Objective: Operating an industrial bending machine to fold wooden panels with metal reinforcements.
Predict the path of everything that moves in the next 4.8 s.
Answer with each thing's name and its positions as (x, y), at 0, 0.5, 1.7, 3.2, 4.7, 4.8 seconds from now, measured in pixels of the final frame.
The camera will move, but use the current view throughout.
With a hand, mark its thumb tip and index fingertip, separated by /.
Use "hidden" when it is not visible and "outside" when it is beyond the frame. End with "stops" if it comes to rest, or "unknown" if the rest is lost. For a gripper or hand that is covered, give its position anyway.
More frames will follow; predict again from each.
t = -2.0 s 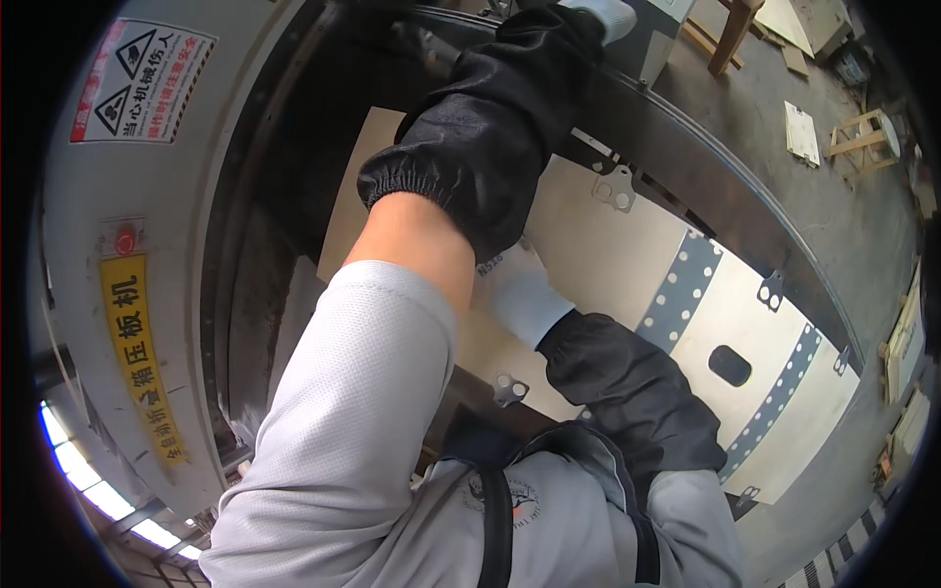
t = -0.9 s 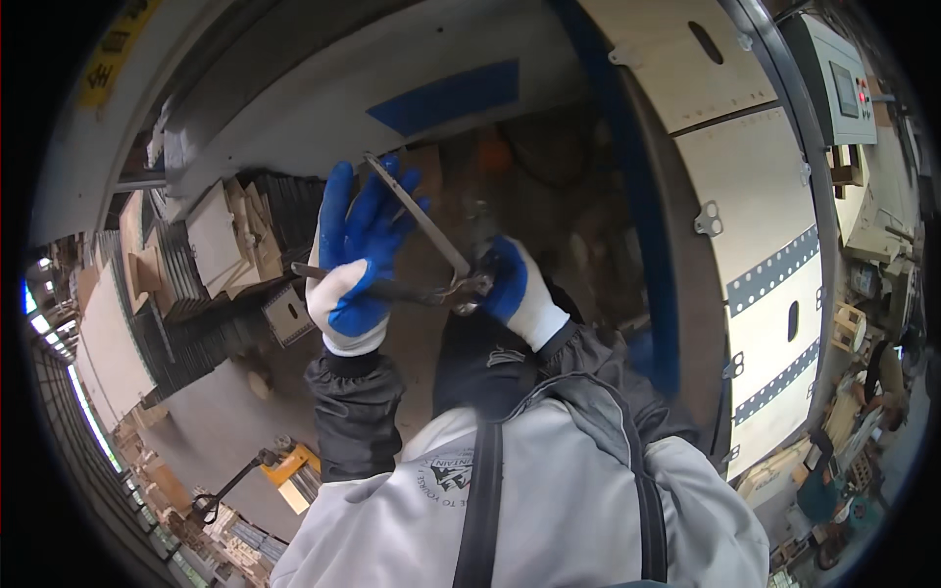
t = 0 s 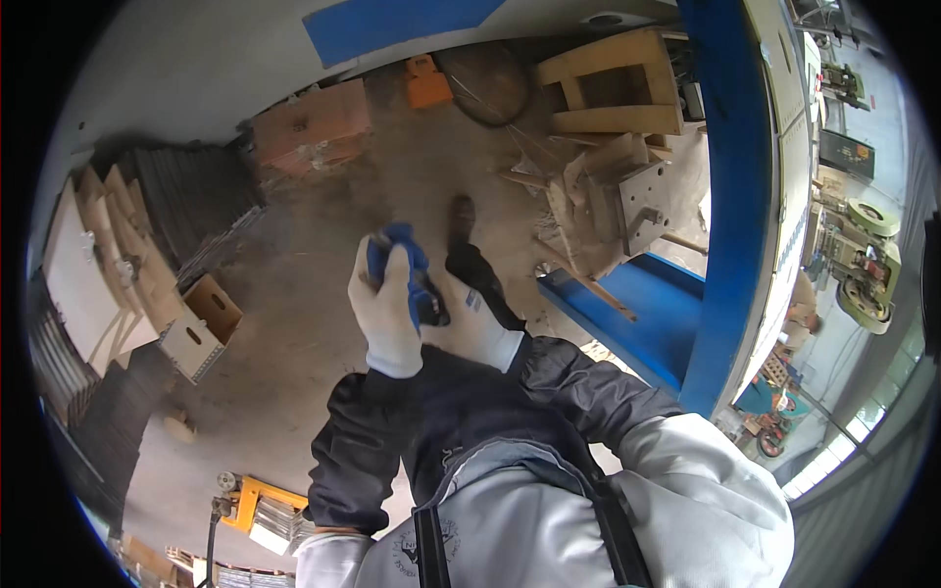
metal pliers: (428, 301) (591, 138) (676, 83) hidden hidden hidden
small plywood panel with handle slot: (784, 73) hidden hidden outside hidden hidden
left hand: (416, 257)/(405, 230) (409, 328)/(394, 300) (413, 290)/(409, 269) outside unknown
right hand: (416, 333)/(416, 273) (589, 129)/(584, 134) (682, 68)/(685, 72) (772, 92)/(774, 75) (776, 97)/(781, 83) (777, 93)/(782, 78)

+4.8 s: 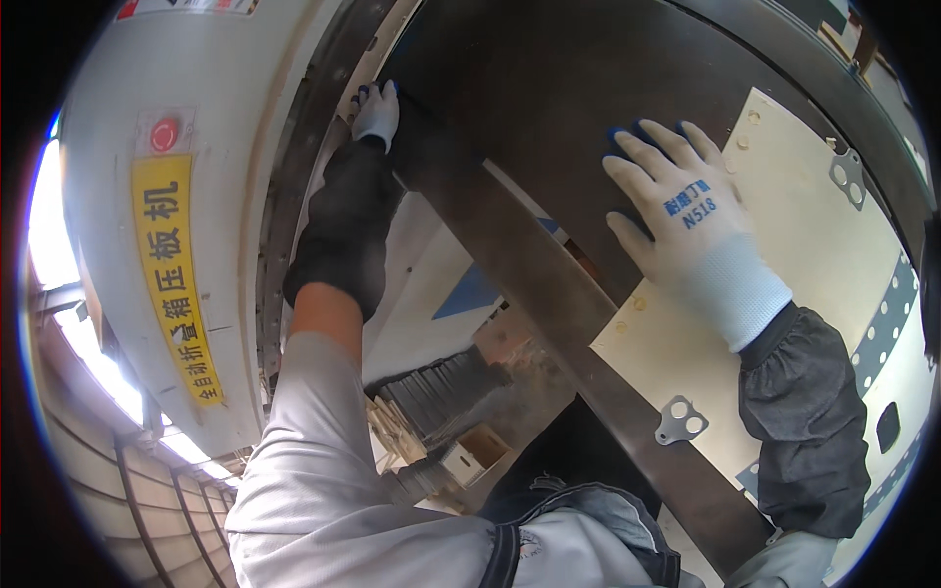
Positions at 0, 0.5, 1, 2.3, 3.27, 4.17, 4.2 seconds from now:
long plywood panel with perforated metal strips: (853, 309) (853, 309) (884, 358) (776, 233) (695, 152) (674, 145) (673, 150)
left hand: (392, 95)/(380, 83) (619, 346)/(621, 303) (722, 438)/(736, 367) (581, 340)/(555, 303) (550, 196)/(507, 169) (526, 206)/(499, 178) (526, 211)/(498, 183)
right hand: (622, 205)/(616, 157) (664, 191)/(658, 132) unknown

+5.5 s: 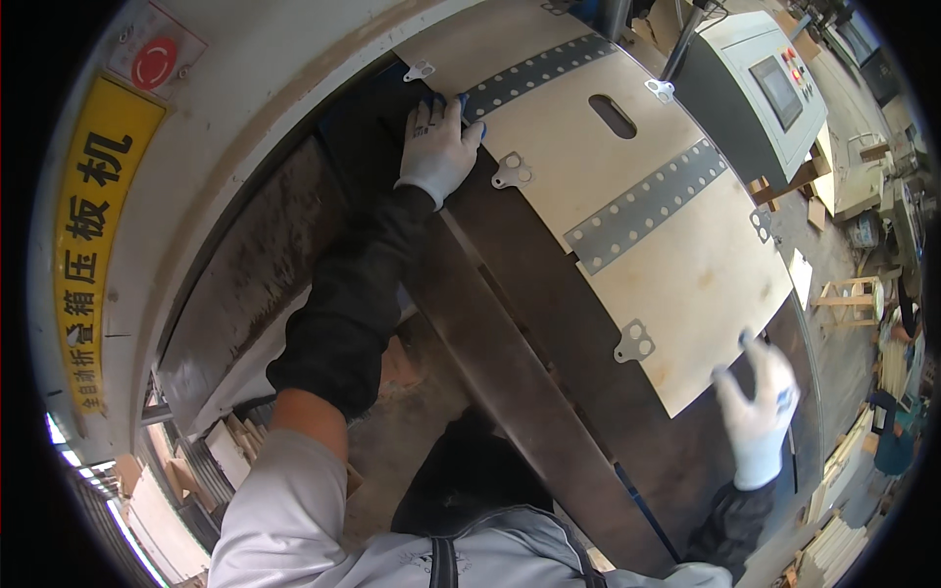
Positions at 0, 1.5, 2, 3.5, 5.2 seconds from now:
long plywood panel with perforated metal strips: (595, 147) (559, 153) (554, 151) (562, 155) (599, 154)
left hand: (471, 126)/(446, 98) (471, 135)/(436, 105) (470, 160)/(443, 108) (484, 284)/(464, 224) (487, 261)/(478, 236)
right hand: (709, 376)/(742, 328) (586, 73)/(617, 52) (576, 72)/(607, 42) (566, 60)/(599, 28) (611, 52)/(578, 31)

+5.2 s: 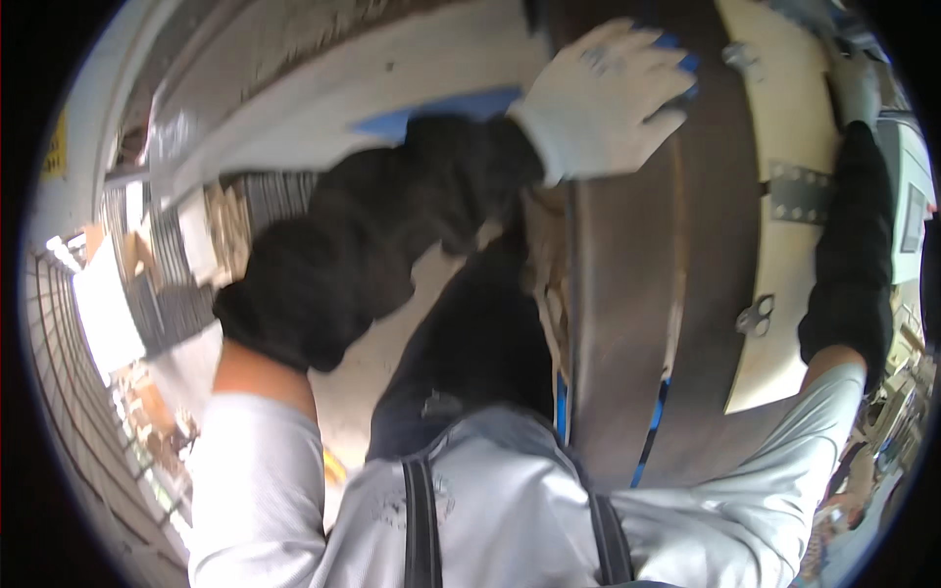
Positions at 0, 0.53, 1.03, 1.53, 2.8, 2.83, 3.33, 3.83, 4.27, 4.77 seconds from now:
small plywood panel with handle slot: hidden hidden hidden hidden hidden hidden hidden (671, 81) (681, 195) (680, 205)
long plywood panel with perforated metal strips: (791, 118) (779, 86) (777, 83) (778, 80) (826, 86) (826, 86) (841, 141) (647, 510) (623, 545) (606, 568)
left hand: (671, 118)/(683, 85) (639, 109)/(668, 81) (631, 106)/(661, 81) (618, 101)/(649, 86) (647, 105)/(667, 88) (648, 104)/(668, 87) (645, 115)/(662, 89) (478, 283)/(484, 248) (615, 347)/(648, 306) (511, 251)/(534, 210)
right hand: (835, 58)/(821, 19) (806, 22)/(833, 33) (803, 21)/(831, 29) (803, 19)/(830, 29) (762, 400)/(783, 420) (768, 392)/(787, 408) (764, 422)/(765, 405) (618, 571)/(627, 561) (608, 560)/(620, 566) (575, 567)/(588, 569)

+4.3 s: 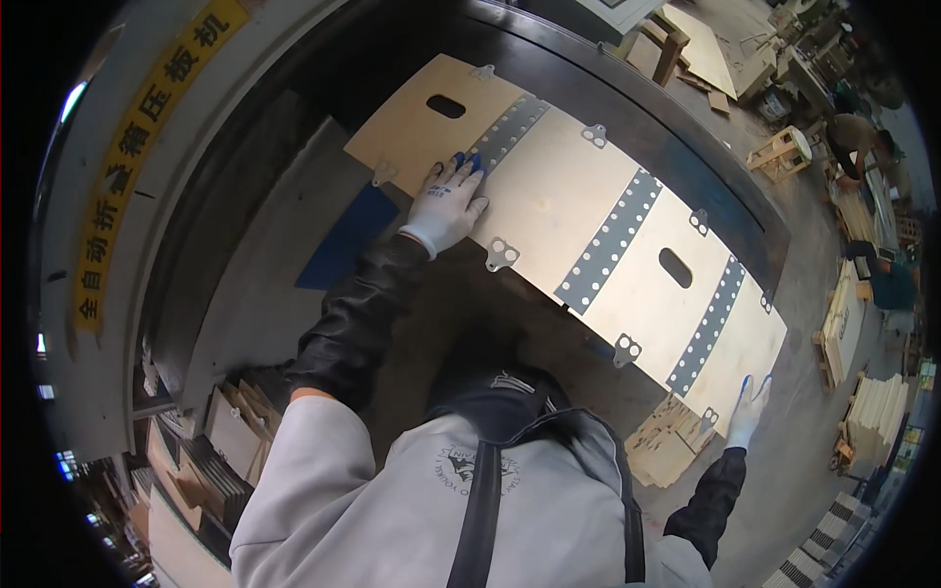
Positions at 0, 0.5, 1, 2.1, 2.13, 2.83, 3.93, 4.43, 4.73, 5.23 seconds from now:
small plywood panel with handle slot: (431, 125) (431, 127) (444, 128) (804, 235) (812, 237) (837, 319) hidden hidden hidden hidden
long plywood panel with perforated metal strips: (660, 282) (650, 284) (649, 271) (689, 344) (691, 347) (759, 433) hidden hidden hidden hidden
left hand: (480, 200)/(474, 173) (389, 201)/(378, 172) (389, 130)/(372, 113) (621, 284)/(638, 286) (624, 291)/(636, 289) (759, 393)/(754, 387) (488, 488)/(484, 488) (507, 505)/(514, 505) (431, 511)/(434, 511) (372, 506)/(375, 503)
right hand: (749, 381)/(769, 377) (739, 422)/(755, 415) (730, 451)/(749, 424) (765, 523)/(763, 511) (755, 529)/(754, 518) (707, 524)/(700, 520) (623, 384)/(620, 377) (372, 422)/(368, 408) (290, 449)/(289, 414) (286, 431)/(290, 414)

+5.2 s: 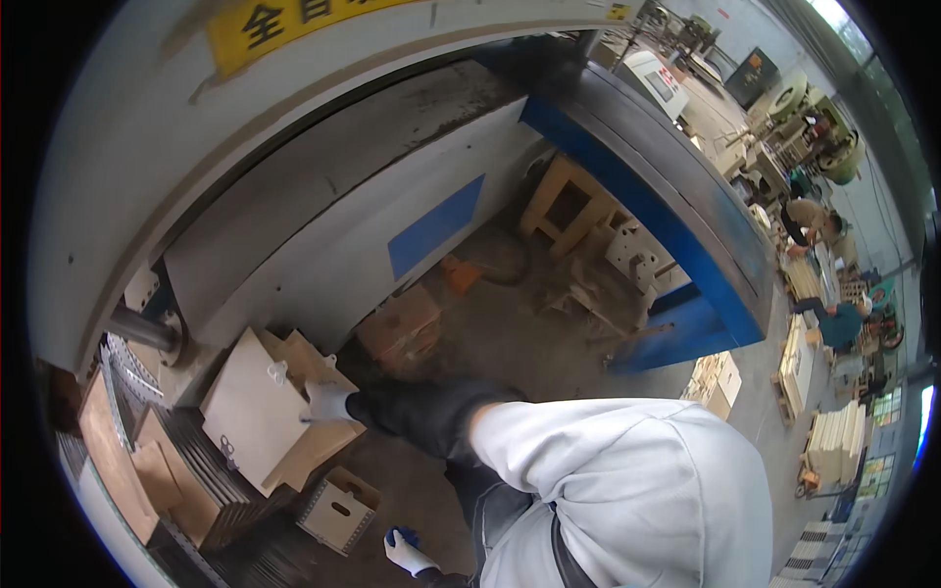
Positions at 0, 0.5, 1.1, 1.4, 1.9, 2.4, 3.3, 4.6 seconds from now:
plain plywood panel with two metal tabs: (253, 409) (487, 326) (584, 126) (569, 88) (543, 65) (539, 63) (538, 56) (537, 54)
left hand: (394, 530)/(395, 526) (371, 452)/(396, 413) (528, 149)/(521, 149) (538, 126)/(524, 104) (531, 94)/(521, 77) (526, 93)/(517, 76) (522, 74)/(515, 64) (526, 78)/(518, 66)
right hand: (303, 414)/(309, 394) (545, 358)/(540, 364) (645, 180)/(635, 178) (634, 155)/(639, 144) (559, 85)/(568, 75) (558, 80)/(565, 71) (562, 64)/(570, 60) (539, 70)/(553, 60)

